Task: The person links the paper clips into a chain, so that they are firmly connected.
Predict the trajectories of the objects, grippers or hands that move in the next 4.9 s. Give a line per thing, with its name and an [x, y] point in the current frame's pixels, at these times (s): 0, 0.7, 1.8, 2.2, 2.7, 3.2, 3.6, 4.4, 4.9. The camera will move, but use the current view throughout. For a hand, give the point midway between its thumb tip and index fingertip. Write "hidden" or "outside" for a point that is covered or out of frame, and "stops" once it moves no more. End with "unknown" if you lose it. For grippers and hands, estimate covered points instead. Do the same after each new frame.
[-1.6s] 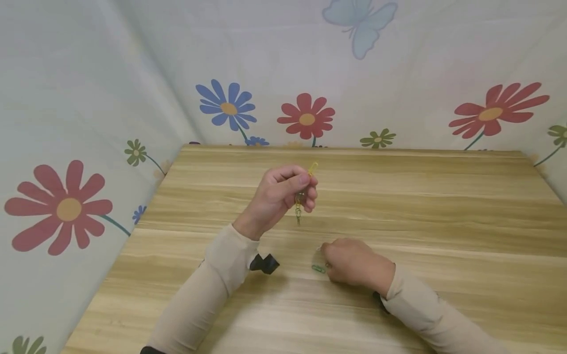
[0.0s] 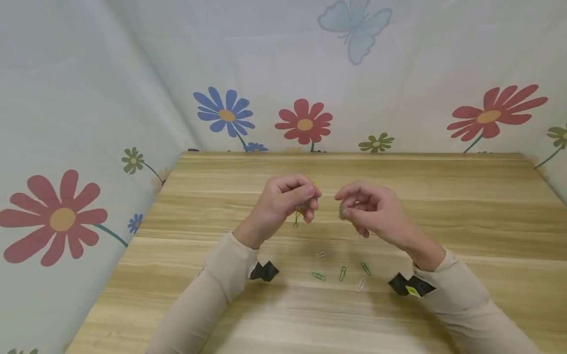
paper clip chain: [298, 213] [303, 225] [300, 229] [312, 240] [319, 241] [287, 230] [290, 228] [292, 230] [297, 232]
green paper clip: [341, 210] [342, 197] [338, 197] [346, 200] [340, 206] [308, 182] [304, 178] [312, 182] [318, 185]
left hand: [311, 193] [321, 208] [319, 207] [328, 217] [328, 217] [302, 193] [298, 189] [304, 193] [310, 196]
right hand: [334, 209] [339, 198] [333, 205] [345, 202] [339, 206] [359, 253] [356, 265] [357, 274] [356, 229]

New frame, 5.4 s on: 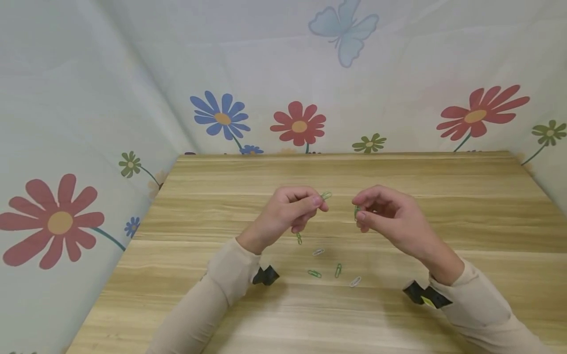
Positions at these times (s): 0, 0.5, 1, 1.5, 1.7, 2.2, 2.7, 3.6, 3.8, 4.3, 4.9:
paper clip chain: [299, 236] [306, 246] [304, 247] [304, 248] [303, 248] [307, 250] [304, 247] [324, 256] [314, 245] [303, 225] [303, 213]
green paper clip: [325, 197] [340, 214] [338, 217] [336, 215] [336, 216] [338, 215] [340, 219] hidden hidden hidden hidden
green paper clip: [356, 211] [349, 210] [347, 216] [343, 216] [344, 215] [346, 215] [353, 214] [345, 224] [333, 211] [315, 191] [303, 180]
left hand: [318, 205] [327, 220] [327, 222] [326, 222] [328, 221] [327, 220] [328, 225] [336, 231] [328, 221] [309, 200] [299, 189]
right hand: [349, 210] [343, 212] [341, 215] [339, 216] [340, 214] [340, 214] [353, 215] [343, 222] [342, 216] [331, 254] [334, 267]

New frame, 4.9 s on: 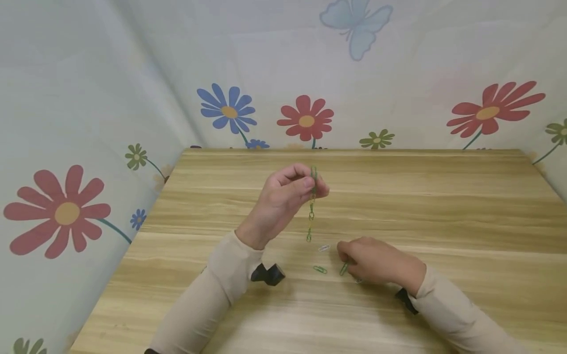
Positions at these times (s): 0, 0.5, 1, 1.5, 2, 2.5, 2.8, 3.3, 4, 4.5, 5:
paper clip chain: [312, 208] [308, 206] [306, 205] [309, 204] [303, 212] [304, 210] [297, 215] [303, 214] [297, 213] [295, 218] [294, 226]
white paper clip: hidden hidden hidden hidden [334, 162] [321, 160] [320, 158] [315, 162] [318, 165] [321, 162] [329, 168]
right hand: [340, 264] [352, 275] [361, 261] [361, 216] [337, 165] [324, 167] [323, 164] [316, 167] [307, 175] [311, 174] [326, 171]

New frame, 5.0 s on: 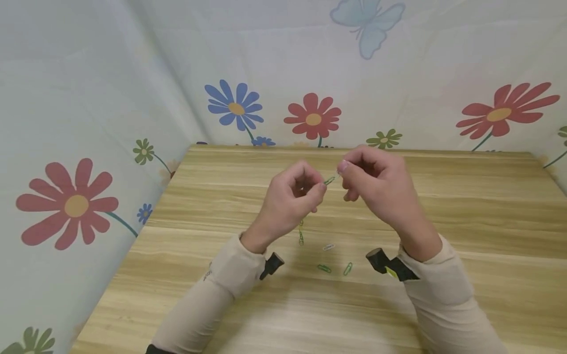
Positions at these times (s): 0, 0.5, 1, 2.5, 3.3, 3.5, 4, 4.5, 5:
paper clip chain: [301, 225] [311, 231] hidden [310, 241] [310, 223] [307, 225] [317, 222] [290, 198] [296, 202]
green paper clip: [330, 181] [330, 186] hidden hidden hidden hidden hidden [290, 181] [296, 181]
white paper clip: [339, 169] [335, 176] [332, 179] [333, 184] [330, 182] [329, 181] [327, 180] [294, 159] [297, 157]
left hand: [317, 186] [330, 188] [324, 187] [329, 194] [323, 191] [322, 189] [318, 188] [291, 169] [294, 168]
right hand: [335, 171] [332, 173] [331, 181] [333, 184] [331, 183] [331, 183] [328, 182] [328, 218] [342, 261]

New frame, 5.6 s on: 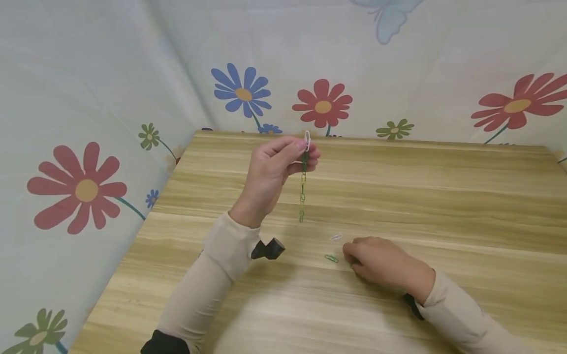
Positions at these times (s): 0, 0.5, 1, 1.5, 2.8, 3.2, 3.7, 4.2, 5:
paper clip chain: [303, 183] [312, 189] [324, 206] [319, 211] [426, 183] [415, 189] [409, 193] [413, 191] [415, 192]
green paper clip: [306, 159] [313, 170] hidden hidden hidden hidden hidden hidden hidden
white paper clip: [307, 140] [317, 149] [341, 169] [346, 176] [430, 155] [432, 157] [419, 162] stops
green paper clip: hidden hidden [365, 199] [353, 173] [442, 135] [438, 136] [418, 145] [425, 147] [420, 147]
green paper clip: [331, 259] [331, 259] [331, 259] [331, 259] [331, 259] [331, 259] [333, 260] [335, 261] [329, 234]
left hand: [305, 148] [314, 156] [331, 177] [334, 179] [330, 249] [324, 257] [316, 262] [324, 260] [319, 240]
right hand: [346, 262] [353, 248] [362, 197] [348, 174] [427, 131] [423, 132] [408, 141] [412, 142] [407, 144]

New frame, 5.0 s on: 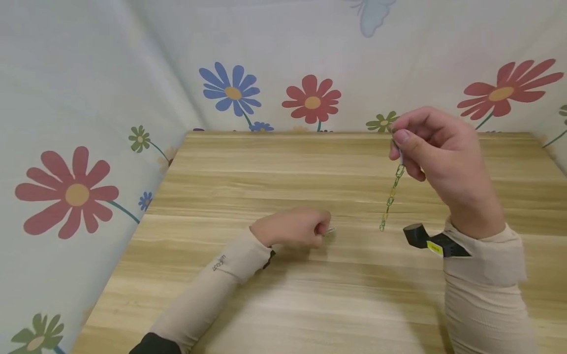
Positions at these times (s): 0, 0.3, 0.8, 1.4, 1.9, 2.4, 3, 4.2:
paper clip chain: [396, 183] [382, 185] [339, 202] [331, 214] [318, 216] [320, 208] [414, 182] [411, 183]
white paper clip: [400, 157] hidden hidden hidden hidden hidden [423, 163] [416, 171]
green paper clip: [394, 140] [381, 143] [331, 174] [323, 186] [314, 187] [358, 171] [427, 146] [419, 158]
green paper clip: [320, 227] [317, 216] [316, 186] [313, 184] [309, 183] [321, 174] [435, 120] [415, 136]
left hand: [311, 234] [311, 213] [307, 181] [300, 179] [298, 177] [305, 177] [325, 221] [337, 188]
right hand: [387, 137] [371, 144] [327, 169] [318, 183] [310, 188] [321, 180] [426, 134] [410, 143]

